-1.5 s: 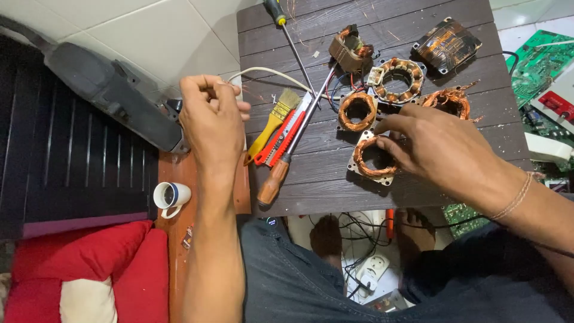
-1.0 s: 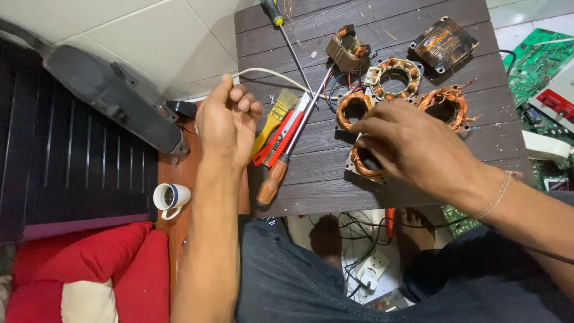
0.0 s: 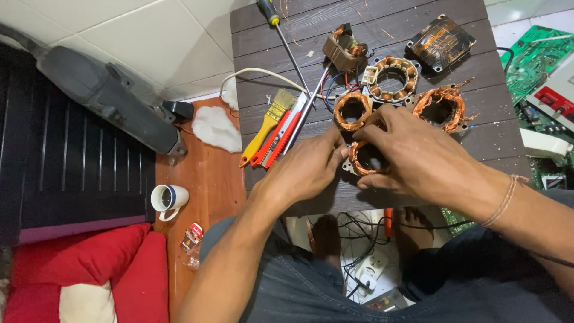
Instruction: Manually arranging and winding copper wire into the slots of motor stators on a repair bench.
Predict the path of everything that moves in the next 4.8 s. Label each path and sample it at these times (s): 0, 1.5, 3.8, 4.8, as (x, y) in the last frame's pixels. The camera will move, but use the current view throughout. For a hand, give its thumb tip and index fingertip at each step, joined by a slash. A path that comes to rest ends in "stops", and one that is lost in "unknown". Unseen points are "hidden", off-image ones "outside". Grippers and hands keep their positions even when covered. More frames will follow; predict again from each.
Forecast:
copper-wound stator with square silver frame: (370, 156) (370, 155) (374, 148) (375, 145)
left hand: (345, 150)/(339, 150) (356, 149)/(354, 161) (353, 150)/(355, 148) (360, 149)/(361, 148)
right hand: (366, 189)/(361, 133) (363, 165)/(352, 146) unknown

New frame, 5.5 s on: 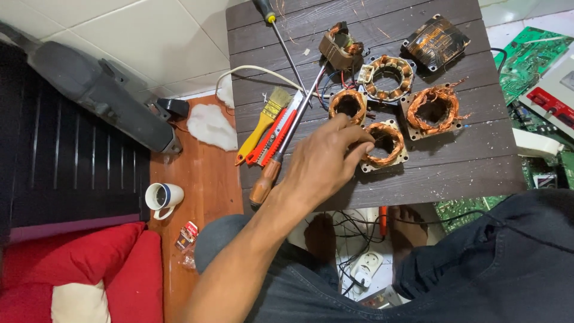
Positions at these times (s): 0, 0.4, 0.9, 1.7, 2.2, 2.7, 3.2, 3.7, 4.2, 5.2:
left hand: (365, 149)/(370, 145) (361, 148)/(353, 141) (354, 139)/(353, 143) (364, 135)/(366, 139) (366, 133)/(370, 129) (358, 126)/(366, 118) (373, 140)/(375, 128) (363, 129)/(361, 122) (366, 131)/(358, 126) (374, 125)/(393, 114)
right hand: (543, 53)/(532, 71) (540, 7)/(539, 24) (420, 123)/(396, 114) (400, 137)/(392, 123) (392, 132)/(386, 118) (389, 128)/(389, 115) (394, 121)/(390, 108) (396, 130)/(388, 117) (392, 137)/(390, 127) (395, 129)/(402, 131)

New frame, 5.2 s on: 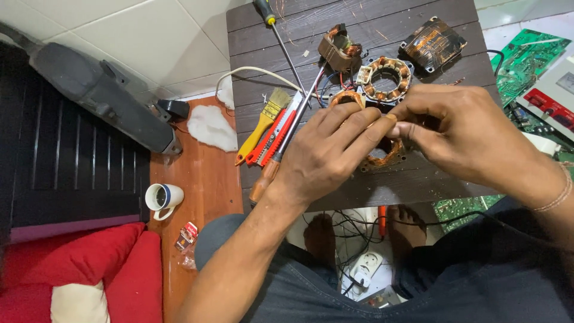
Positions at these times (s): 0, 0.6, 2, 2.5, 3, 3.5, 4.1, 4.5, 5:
thin copper wire strand: hidden (381, 134) hidden hidden hidden (384, 141) (385, 195) (396, 178) (391, 181)
left hand: (371, 124)/(389, 113) (371, 135)/(372, 140) (389, 159)/(381, 133) (369, 139)/(372, 138) (365, 130)/(369, 132) (371, 160)/(372, 170) (368, 128)/(369, 127) (363, 123)/(372, 134) (362, 125)/(361, 107)
right hand: (391, 128)/(398, 130) (386, 122)/(387, 122) (558, 68)/(524, 45) unknown

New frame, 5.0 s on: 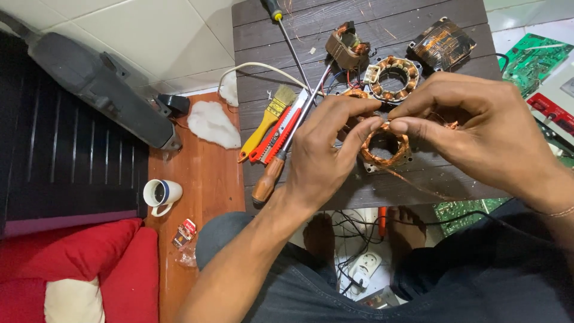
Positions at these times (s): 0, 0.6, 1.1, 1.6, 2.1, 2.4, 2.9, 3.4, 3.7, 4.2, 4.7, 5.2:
thin copper wire strand: (404, 180) (401, 180) (396, 185) (393, 183) (378, 177) (375, 175) (392, 183) (406, 168) (404, 170) (397, 172) (396, 171) (389, 171)
left hand: (376, 123)/(376, 105) (378, 118)/(381, 115) (382, 122)/(379, 117) (371, 119)/(371, 123) (364, 115)/(368, 120) (365, 116)/(368, 120) (375, 129)/(376, 125) (348, 152)/(339, 151) (354, 154)/(350, 150) (360, 158)/(355, 151) (356, 151)/(349, 152) (354, 157)/(350, 145)
right hand: (391, 126)/(390, 121) (385, 121)/(377, 114) (385, 127)/(384, 121) (381, 130)/(375, 118) (380, 136)/(374, 117) (368, 151)/(374, 115) (385, 130)/(385, 125) (397, 147)/(392, 139) (391, 155)/(394, 150) (377, 147)/(377, 142) stops

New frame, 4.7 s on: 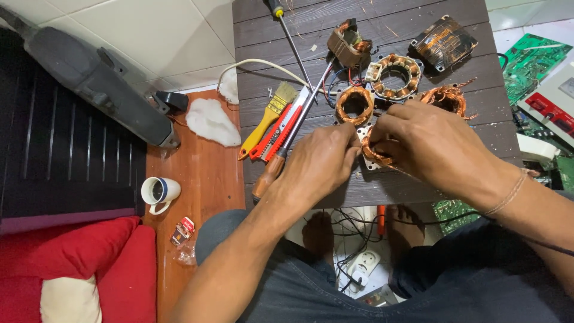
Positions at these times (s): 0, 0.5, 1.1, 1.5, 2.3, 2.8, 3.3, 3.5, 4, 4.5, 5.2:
thin copper wire strand: (397, 170) (391, 169) (338, 150) (338, 141) (340, 119) (367, 146) hidden hidden hidden hidden hidden
left hand: (356, 150)/(350, 150) (355, 155)/(351, 143) (294, 146)/(300, 148) (244, 127)/(256, 130) (310, 94)/(312, 98) (246, 72)/(252, 77) (158, 66)/(165, 64) (154, 62)/(159, 63) (158, 72)/(156, 63) (329, 114)/(311, 55) (349, 154)/(346, 163)
right hand: (377, 147)/(378, 140) (380, 144)/(375, 141) (390, 142)/(388, 131) (393, 170)/(381, 151) (378, 161)/(365, 154) (387, 150)/(390, 143) (384, 156)/(368, 140) (380, 157)/(369, 148) (380, 152)/(377, 148) (376, 147)/(371, 126) (374, 155)/(356, 143)

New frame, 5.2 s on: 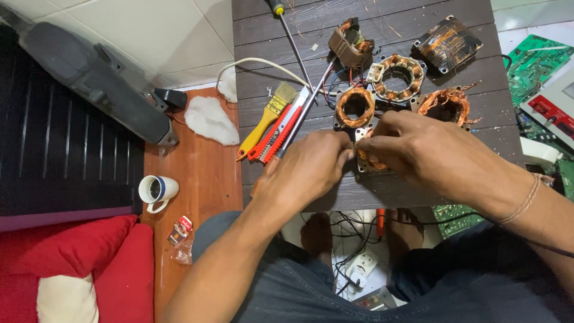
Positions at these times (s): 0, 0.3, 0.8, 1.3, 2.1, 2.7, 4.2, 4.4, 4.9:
left hand: (350, 156)/(347, 165) (347, 159)/(346, 162) (344, 162)/(343, 167) (347, 154)/(344, 169) (357, 141)/(357, 145) (318, 99)/(317, 76) (382, 160)/(384, 152) (376, 147)/(374, 146) (374, 132)/(376, 120)
right hand: (376, 157)/(357, 145) (371, 169)/(366, 148) (373, 165)/(366, 156) (372, 163)/(352, 146) (363, 157)/(359, 146) (390, 108)/(387, 110) unknown

